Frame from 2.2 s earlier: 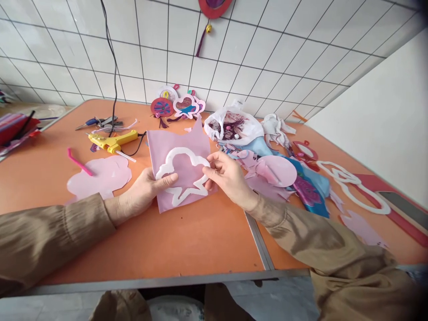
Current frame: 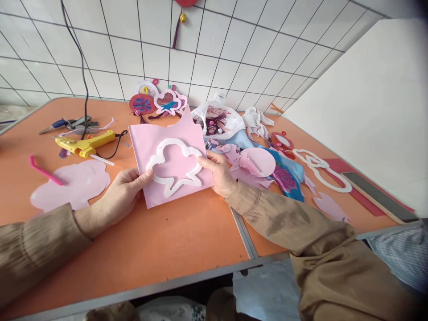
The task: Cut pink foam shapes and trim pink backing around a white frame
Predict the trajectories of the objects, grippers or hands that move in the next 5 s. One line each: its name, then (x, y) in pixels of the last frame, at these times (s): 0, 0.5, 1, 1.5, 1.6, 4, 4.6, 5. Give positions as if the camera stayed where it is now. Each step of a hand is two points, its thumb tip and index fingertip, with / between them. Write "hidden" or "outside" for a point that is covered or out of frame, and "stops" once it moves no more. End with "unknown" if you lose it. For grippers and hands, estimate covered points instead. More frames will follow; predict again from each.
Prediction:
pink foam sheet: (171, 161) (171, 162) (168, 161) (166, 159) (166, 159) (164, 164) (156, 160) (160, 161)
white cloud-shaped frame: (174, 167) (174, 167) (173, 166) (174, 168) (173, 168) (239, 144) stops
white gourd-shaped frame: (329, 176) (329, 176) (329, 176) (329, 176) (329, 176) hidden (166, 157) (168, 166)
left hand: (157, 169)/(165, 174) (154, 165)/(160, 174) (147, 161)/(157, 164) (151, 161)/(158, 170) (151, 161)/(158, 170) (149, 162)/(160, 168) (146, 161)/(161, 167) (150, 163)/(163, 169)
right hand: (196, 158)/(198, 162) (195, 158)/(200, 164) (195, 160)/(200, 167) (195, 159)/(206, 168) (194, 159)/(206, 168) unknown

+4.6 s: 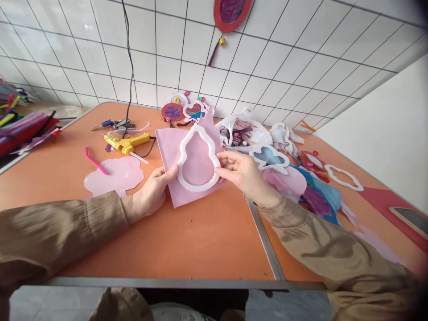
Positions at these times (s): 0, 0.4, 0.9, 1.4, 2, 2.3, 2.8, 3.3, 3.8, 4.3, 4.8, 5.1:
pink foam sheet: (190, 162) (193, 164) (193, 165) (198, 165) (204, 163) (204, 164) (205, 165) (204, 165) (203, 164) (203, 164) (207, 158) (207, 159)
white gourd-shaped frame: (199, 160) (200, 170) (199, 172) (201, 171) (202, 169) (202, 170) (202, 171) (202, 171) (201, 171) (201, 170) (203, 166) (203, 165)
left hand: (183, 162)/(192, 170) (186, 164)/(193, 172) (189, 168)/(193, 170) (186, 167)/(192, 171) (192, 173)/(194, 177) (192, 173)/(195, 176) (192, 173)/(196, 177) (194, 174)/(195, 178) (193, 172)/(195, 177) (192, 172)/(195, 177) (199, 184)/(195, 181) (199, 184)/(194, 186)
right hand: (212, 171)/(212, 161) (214, 176)/(210, 166) (214, 176)/(211, 165) (222, 164)/(216, 168) (216, 172)/(222, 172) (222, 171)/(219, 169) (217, 173)/(220, 173) (217, 173)/(221, 174) (217, 172)/(218, 174) (217, 171)/(220, 174) (219, 168)/(218, 167) (218, 170)/(217, 170)

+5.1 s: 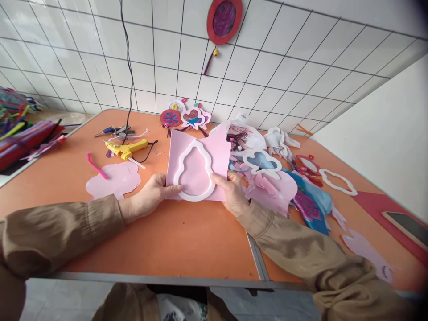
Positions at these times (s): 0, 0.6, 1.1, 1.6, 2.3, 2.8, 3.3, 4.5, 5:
pink foam sheet: (199, 165) (197, 166) (197, 166) (191, 173) (187, 168) (178, 159) (182, 161) (188, 166) (189, 168)
white gourd-shaped frame: (195, 171) (194, 172) (194, 172) (191, 180) (195, 182) (193, 183) (204, 169) (191, 172) (191, 174)
left hand: (190, 189)/(186, 190) (186, 187)/(186, 189) (185, 186)/(185, 189) (175, 173)/(177, 190) (181, 170)/(177, 196) (171, 163)/(175, 178) (174, 165)/(176, 174) (180, 175)/(184, 177) (180, 174)/(183, 177)
right hand: (209, 175)/(210, 175) (209, 175)/(209, 178) (209, 174)/(211, 181) (205, 179)/(213, 189) (209, 174)/(210, 161) (204, 175)/(205, 163) (220, 163)/(221, 155) (206, 172)/(205, 168) (215, 168)/(212, 156)

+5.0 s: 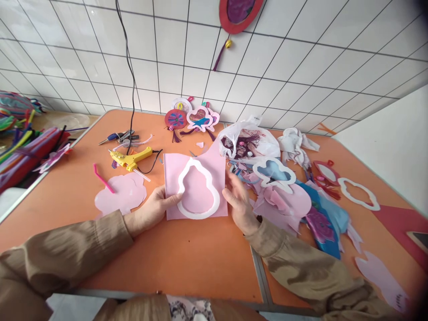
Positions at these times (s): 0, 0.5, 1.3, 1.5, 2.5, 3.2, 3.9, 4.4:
pink foam sheet: (195, 184) (195, 185) (197, 187) (198, 187) (193, 196) (193, 194) (195, 184) (196, 180)
white gourd-shaped frame: (197, 190) (198, 190) (203, 188) (203, 188) (200, 199) (197, 198) (199, 188) (200, 185)
right hand: (223, 186)/(219, 169) (209, 197)/(211, 180) (218, 186)/(225, 165) (219, 186)/(225, 166) (213, 191)/(214, 190) (211, 196)/(213, 187) (213, 197)/(219, 204) (214, 195)/(217, 199)

